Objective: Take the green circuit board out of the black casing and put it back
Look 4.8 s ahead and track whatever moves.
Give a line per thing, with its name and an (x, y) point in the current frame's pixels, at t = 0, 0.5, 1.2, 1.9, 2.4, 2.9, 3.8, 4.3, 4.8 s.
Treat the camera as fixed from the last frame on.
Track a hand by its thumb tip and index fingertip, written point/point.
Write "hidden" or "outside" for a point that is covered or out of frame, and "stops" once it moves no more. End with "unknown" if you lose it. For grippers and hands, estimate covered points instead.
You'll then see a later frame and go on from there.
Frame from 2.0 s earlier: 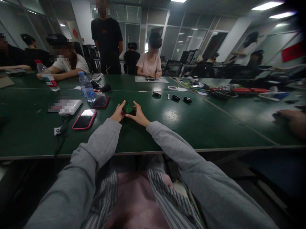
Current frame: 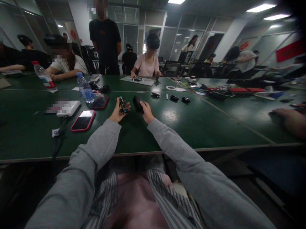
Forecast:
green circuit board: (123, 106) (123, 105) (123, 105) (118, 102) (120, 102) (121, 101) (132, 96) (139, 97) (133, 102)
black casing: (138, 104) (136, 107) (137, 107) (133, 112) (134, 116) stops
left hand: (118, 98)/(125, 101) (117, 98)/(125, 100) (117, 97)/(126, 100) (112, 95)/(121, 96) (114, 95)/(125, 97) (115, 93)/(124, 95) (119, 92)/(129, 93) (123, 94)/(132, 93) (113, 94)/(116, 92)
right hand: (140, 101)/(141, 101) (139, 104)/(136, 107) (135, 104)/(135, 106) (134, 110)/(134, 109) (139, 104)/(138, 102) (119, 117)/(115, 114) (132, 105)/(137, 96) (136, 101)/(141, 97) (132, 108)/(135, 101)

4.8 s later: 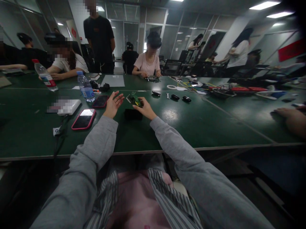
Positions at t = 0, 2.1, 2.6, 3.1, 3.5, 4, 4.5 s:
green circuit board: (134, 101) hidden (202, 99) (125, 103) (126, 106) (127, 108) (128, 108)
black casing: (133, 114) hidden (200, 101) (124, 104) (125, 106) (127, 108) (128, 107)
left hand: (114, 92)/(117, 91) (114, 98)/(116, 99) (117, 99)/(119, 99) (127, 99)/(128, 99) (126, 100)/(129, 101) (129, 102)/(130, 101) (127, 104)/(131, 101)

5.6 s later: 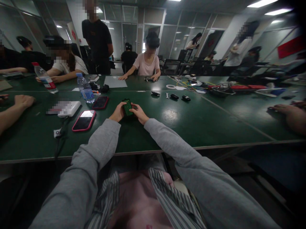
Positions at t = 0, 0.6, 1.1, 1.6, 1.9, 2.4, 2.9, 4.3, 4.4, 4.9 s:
black casing: (127, 107) (128, 107) (128, 107) (128, 107) (128, 107) (129, 106) (129, 106) (134, 104) (134, 104) (125, 108)
right hand: (129, 110)/(131, 105) (130, 109)/(131, 105) (130, 110)/(131, 105) (129, 109)/(131, 105) (129, 110)/(131, 106) (130, 108)/(131, 105) (130, 109)/(131, 105) (132, 108)/(137, 102) (132, 109)/(136, 102) (124, 116)/(127, 103)

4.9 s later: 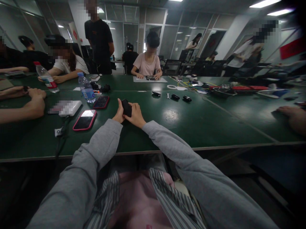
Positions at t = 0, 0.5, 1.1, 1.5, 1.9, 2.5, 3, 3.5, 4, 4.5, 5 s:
black casing: (126, 107) (124, 107) (126, 104) (129, 104) (129, 103) (131, 103) (134, 106) (135, 110) (136, 107) stops
right hand: (125, 116)/(128, 103) (125, 115)/(125, 102) (127, 110)/(127, 100) (130, 110)/(131, 101) (131, 109)/(132, 101) (132, 105)/(135, 102) (137, 103)/(137, 105) (133, 104)/(133, 108) (138, 101)/(139, 103) (143, 102)/(142, 108) (132, 107)/(128, 103)

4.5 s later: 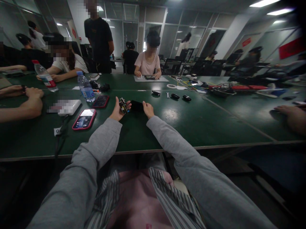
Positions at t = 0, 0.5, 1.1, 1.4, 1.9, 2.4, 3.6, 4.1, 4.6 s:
green circuit board: (124, 106) (124, 104) (129, 99) (134, 99) (137, 96) (138, 96) hidden hidden hidden
black casing: (137, 106) (136, 106) (135, 106) (135, 106) (135, 106) (135, 106) hidden hidden (179, 105)
left hand: (116, 97)/(125, 99) (115, 96)/(126, 98) (113, 91)/(127, 92) (115, 90)/(128, 92) (116, 91)/(125, 91) (115, 92)/(123, 92) (117, 94)/(125, 95) (118, 94)/(125, 96) (121, 96)/(126, 98)
right hand: (143, 101)/(142, 107) (131, 106)/(128, 102) (132, 108)/(131, 95) (133, 106)/(135, 96) (135, 99)/(139, 94) (136, 100)/(139, 95) unknown

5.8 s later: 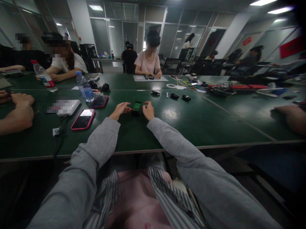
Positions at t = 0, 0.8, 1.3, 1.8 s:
right hand: (144, 105)/(144, 103) (138, 109)/(144, 100) (138, 106)/(141, 99) (142, 99)/(141, 100)

